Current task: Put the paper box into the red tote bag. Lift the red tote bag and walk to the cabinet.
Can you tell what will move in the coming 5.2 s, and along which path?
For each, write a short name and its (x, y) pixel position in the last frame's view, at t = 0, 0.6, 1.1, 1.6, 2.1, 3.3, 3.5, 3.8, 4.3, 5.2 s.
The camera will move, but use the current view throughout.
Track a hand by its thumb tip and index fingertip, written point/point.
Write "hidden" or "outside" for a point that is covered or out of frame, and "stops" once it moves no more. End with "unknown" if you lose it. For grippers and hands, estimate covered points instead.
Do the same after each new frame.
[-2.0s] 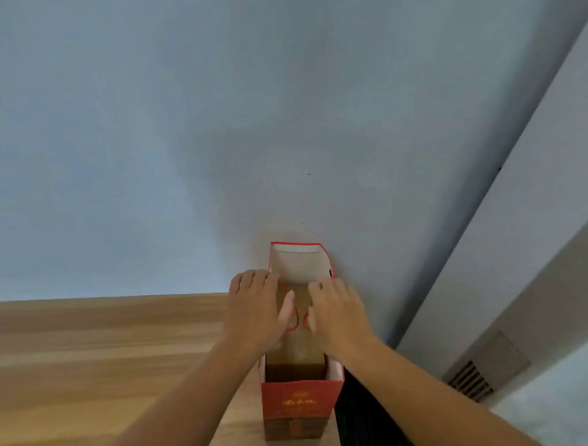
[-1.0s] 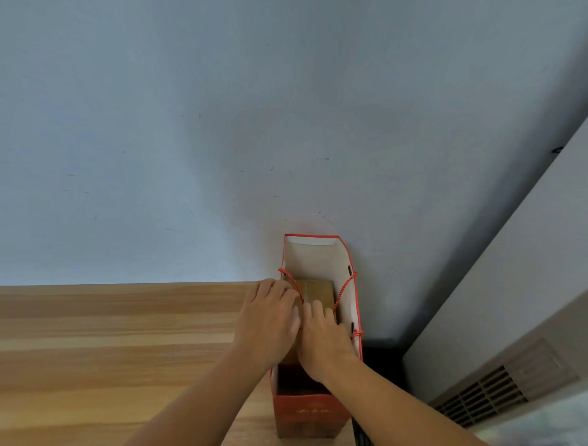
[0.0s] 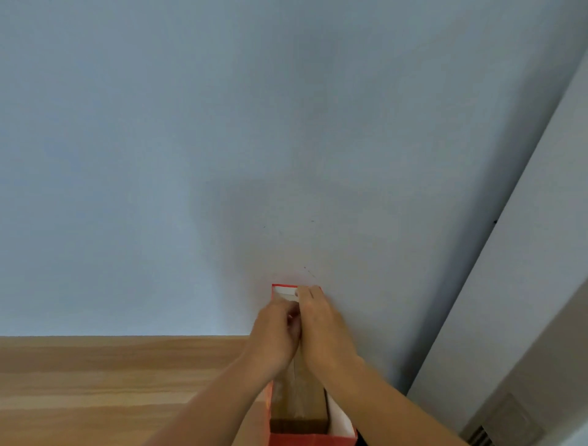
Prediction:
red paper tote bag: (311, 395) (261, 392) (220, 420) (201, 440) outside hidden hidden hidden hidden hidden
brown paper box: (299, 395) (264, 397) (230, 395) (218, 391) outside hidden hidden hidden hidden hidden
left hand: (295, 315)/(310, 315) (276, 317)/(290, 306) (224, 326)/(240, 298) (172, 318)/(186, 313) (36, 381)/(62, 362) unknown
right hand: (303, 311)/(294, 296) (279, 329)/(273, 301) (224, 338)/(221, 327) (184, 316)/(196, 324) (63, 370)/(78, 377) unknown

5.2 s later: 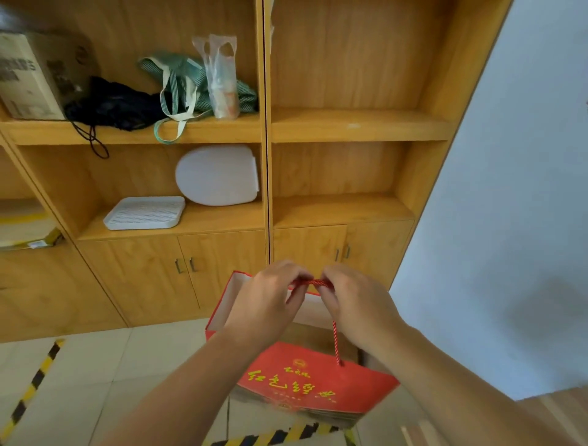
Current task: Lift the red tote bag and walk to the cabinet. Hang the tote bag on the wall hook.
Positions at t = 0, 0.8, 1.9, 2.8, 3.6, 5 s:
red paper tote bag: (301, 366) (283, 246) (368, 223) (421, 229) (482, 178) (524, 166)
brown paper box: (314, 338) (286, 231) (378, 212) (456, 241) (496, 174) hidden
left hand: (304, 284)/(311, 279) (283, 201)/(287, 198) (388, 188)/(393, 185) (463, 181)/(471, 180) (518, 150)/(525, 147) (585, 107)/outside
right hand: (319, 283)/(325, 289) (291, 198)/(296, 200) (398, 184)/(404, 188) (471, 185)/(474, 193) (526, 151)/(530, 154) outside

